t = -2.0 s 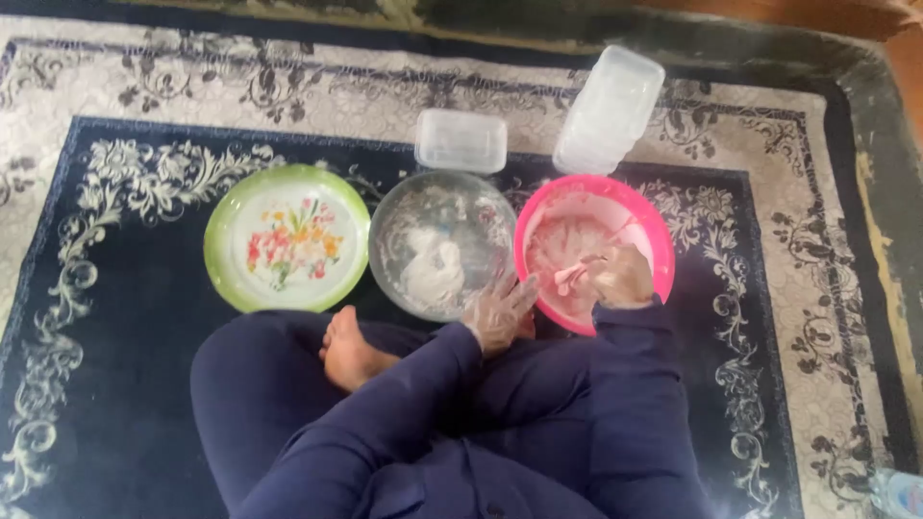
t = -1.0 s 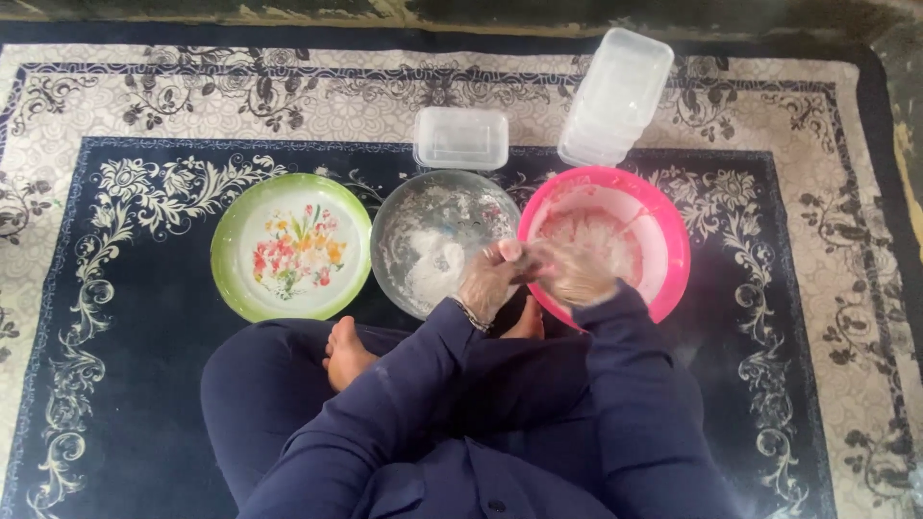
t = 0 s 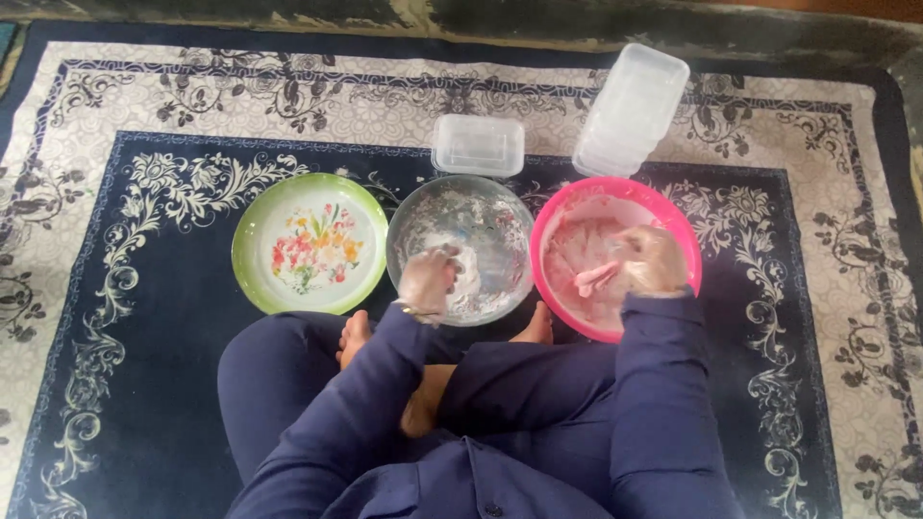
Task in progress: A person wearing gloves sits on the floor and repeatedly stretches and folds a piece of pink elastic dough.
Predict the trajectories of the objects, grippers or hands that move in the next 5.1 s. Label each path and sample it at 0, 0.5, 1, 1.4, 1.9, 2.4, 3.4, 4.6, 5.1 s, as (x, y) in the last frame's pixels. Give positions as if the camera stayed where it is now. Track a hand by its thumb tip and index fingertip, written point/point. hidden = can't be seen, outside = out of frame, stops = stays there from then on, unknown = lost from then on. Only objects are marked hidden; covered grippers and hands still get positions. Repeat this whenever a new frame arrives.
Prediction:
pink elastic dough: (594, 275) (435, 301) (438, 329) (441, 318) (467, 311) (570, 271) (559, 281) (435, 326) (462, 292)
left hand: (438, 253)/(456, 248) (415, 291)/(428, 279) (447, 329)/(450, 315) (446, 330)/(450, 311) (477, 324)/(480, 305) (530, 289)/(526, 270) (554, 309)/(552, 298) (404, 296)/(440, 294) (424, 306)/(441, 299)
right hand: (614, 250)/(615, 237) (462, 309)/(453, 283) (438, 336)/(437, 328) (564, 272)/(560, 243) (563, 271)/(567, 269) (571, 266)/(568, 263) (583, 296)/(578, 264) (558, 286)/(568, 256) (455, 285)/(451, 276)

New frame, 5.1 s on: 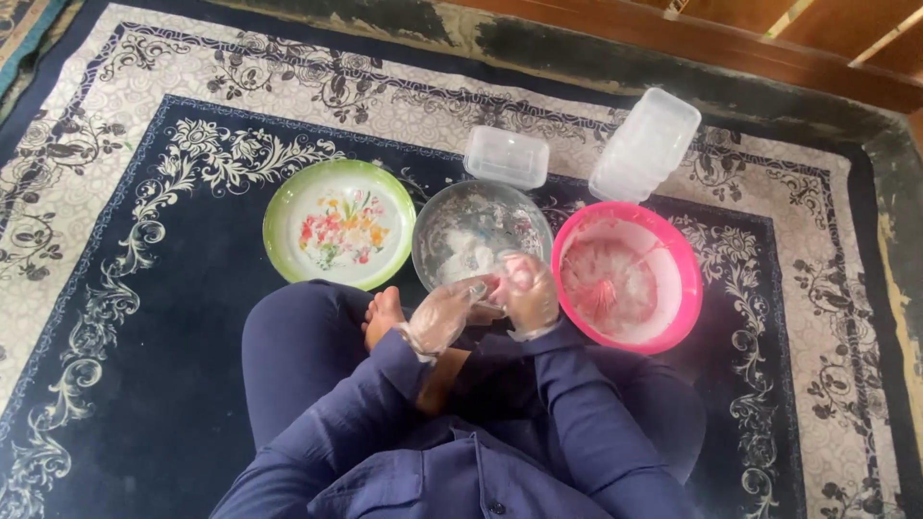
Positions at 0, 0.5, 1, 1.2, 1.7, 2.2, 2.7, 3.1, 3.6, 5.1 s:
pink elastic dough: (512, 280) (504, 278) (482, 286) (488, 285) (493, 266) (502, 259) (470, 269) (481, 278) (498, 266) (498, 281)
left hand: (478, 287)/(489, 285) (489, 312)/(492, 277) (480, 268)/(481, 268) (488, 276)/(486, 271) (466, 256)/(468, 253) (469, 265)/(472, 256) (469, 255)/(473, 265) (486, 274)/(483, 279) (458, 251)/(463, 258) (485, 287)/(481, 277)
right hand: (505, 273)/(503, 264) (491, 287)/(493, 281) (478, 301)/(478, 251) (487, 295)/(483, 273) (528, 269)/(536, 264) (509, 267)/(511, 257) (500, 284)/(512, 240) (471, 290)/(468, 268) (515, 274)/(517, 260) (514, 276)/(516, 272)

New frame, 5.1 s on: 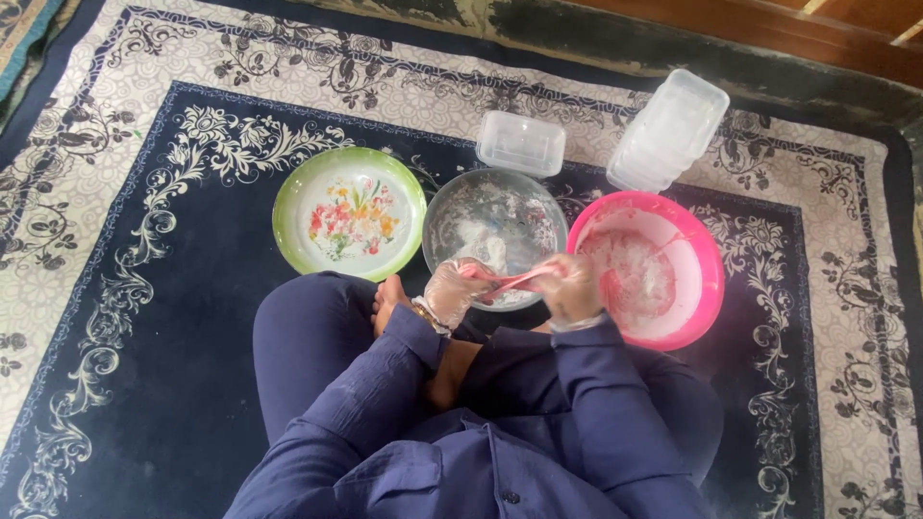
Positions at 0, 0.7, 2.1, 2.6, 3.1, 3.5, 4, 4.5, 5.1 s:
pink elastic dough: (508, 280) (480, 259) (499, 269) (521, 263) (486, 268) (490, 279) (493, 266) (513, 256) (491, 267)
left hand: (495, 285)/(491, 275) (471, 250)/(480, 241) (477, 259)/(479, 257) (481, 260)/(485, 256) (494, 270)/(492, 260) (494, 275)/(496, 270) (485, 260)/(486, 264) (460, 247)/(463, 251) (500, 278)/(492, 272)
right hand: (525, 275)/(527, 271) (639, 270)/(640, 254) (532, 281)/(516, 260) (564, 260)/(568, 246) (515, 296)/(512, 246) (484, 283)/(483, 262) (514, 275)/(504, 259) (567, 261)/(572, 248) (491, 305)/(506, 249)

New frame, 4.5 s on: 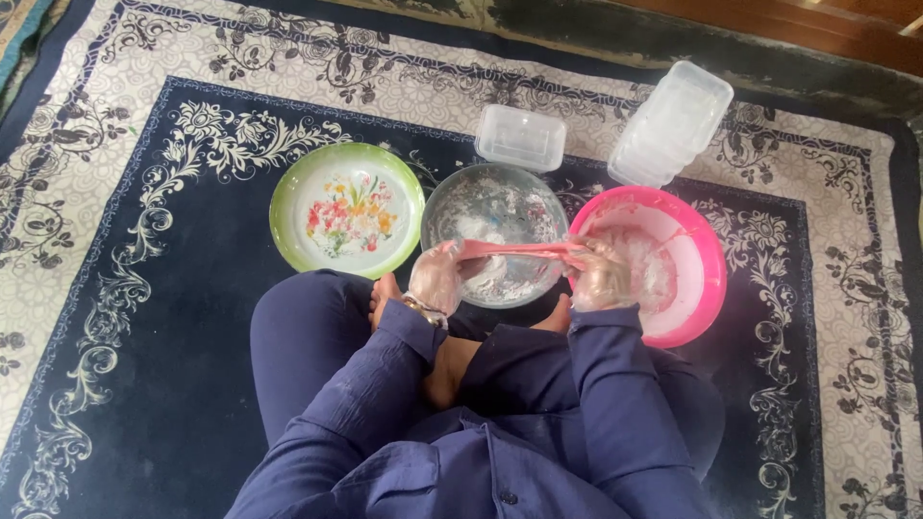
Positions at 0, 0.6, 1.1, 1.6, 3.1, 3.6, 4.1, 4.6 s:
pink elastic dough: (513, 249) (492, 261) (494, 276) (501, 272) (489, 275) (502, 272) (512, 253) (477, 262)
left hand: (460, 241)/(463, 245) (500, 272)/(492, 266) (501, 272)/(502, 268) (489, 267)/(490, 262) (501, 272)/(498, 268) (486, 265)/(484, 264) (459, 250)/(463, 248) (485, 265)/(485, 258)
right hand: (568, 254)/(573, 241) (492, 300)/(506, 242) (491, 286)/(484, 270) (522, 280)/(516, 260) (487, 281)/(483, 261) (527, 279)/(529, 264) (570, 259)/(574, 236) (495, 298)/(509, 239)

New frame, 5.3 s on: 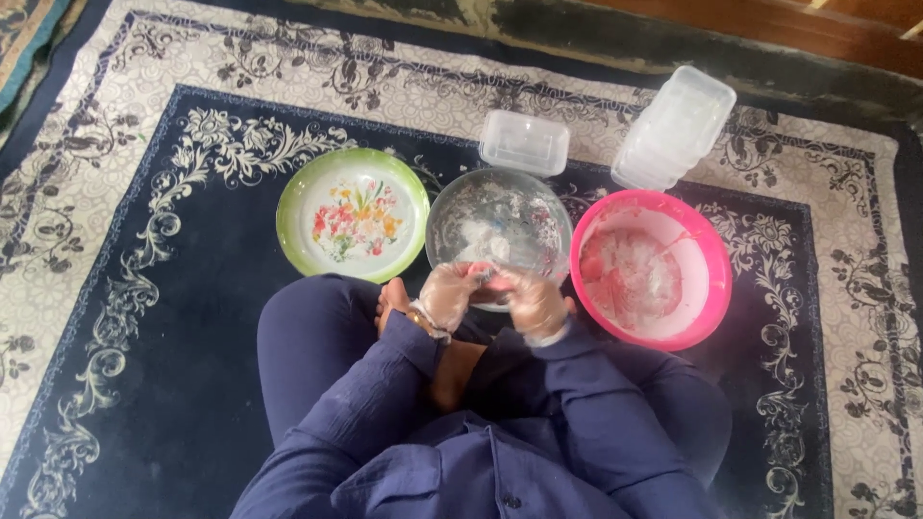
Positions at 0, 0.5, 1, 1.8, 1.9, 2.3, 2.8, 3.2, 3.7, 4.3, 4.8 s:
pink elastic dough: (489, 277) (507, 263) (501, 263) (487, 280) (488, 284) (509, 276) (513, 262) (496, 271) (497, 268) (496, 279) (515, 265)
left hand: (486, 273)/(489, 269) (456, 248)/(457, 250) (505, 282)/(499, 258) (490, 289)/(490, 281) (490, 285)/(490, 278) (477, 269)/(477, 265) (463, 254)/(464, 251) (513, 289)/(500, 260) (486, 265)/(493, 252) (495, 280)/(495, 273) (473, 254)/(473, 252)
right hand: (498, 289)/(489, 269) (551, 276)/(551, 254) (567, 297)/(518, 251) (486, 294)/(477, 285) (501, 294)/(492, 280) (550, 279)/(548, 266) (559, 268)/(560, 252) (488, 307)/(495, 256) (516, 281)/(534, 238) (506, 286)/(498, 269) (560, 265)/(563, 255)

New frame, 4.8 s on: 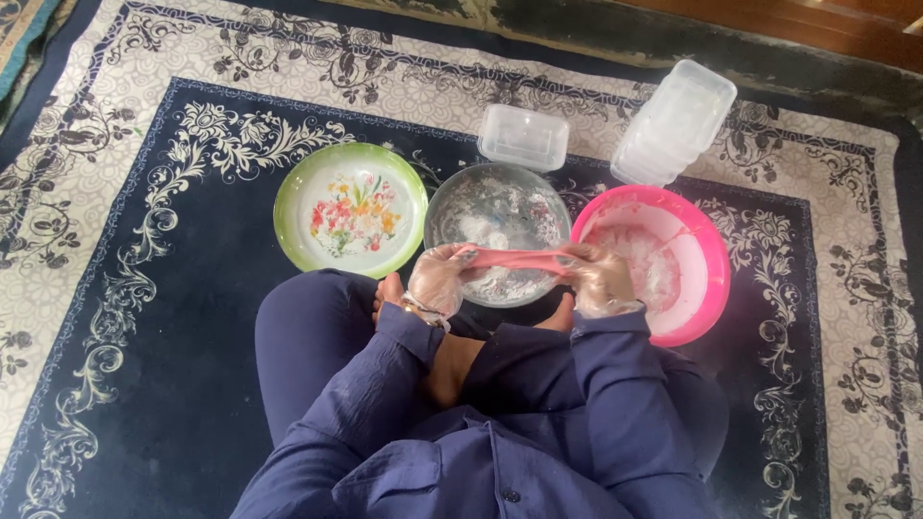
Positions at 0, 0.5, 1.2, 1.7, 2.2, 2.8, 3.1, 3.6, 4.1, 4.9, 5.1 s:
pink elastic dough: (516, 259) (509, 260) (499, 285) (500, 273) (521, 256) (503, 266) (489, 267) (496, 284) (502, 282) (504, 271) (491, 259)
left hand: (474, 249)/(474, 247) (494, 277)/(498, 259) (504, 282)/(505, 272) (485, 267)/(490, 264) (467, 243)/(470, 245) (493, 280)/(496, 257) (492, 268)/(493, 261) (491, 279)/(494, 274) (471, 263)/(471, 258) (514, 296)/(503, 256) (497, 261)/(498, 251)
right hand: (561, 260)/(565, 250) (498, 274)/(526, 239) (479, 301)/(488, 254) (506, 287)/(495, 268) (579, 258)/(571, 249) (516, 285)/(510, 254) (506, 275)/(518, 242) (482, 290)/(477, 269) (539, 297)/(538, 276) (574, 291)/(518, 257) (555, 276)/(539, 254)

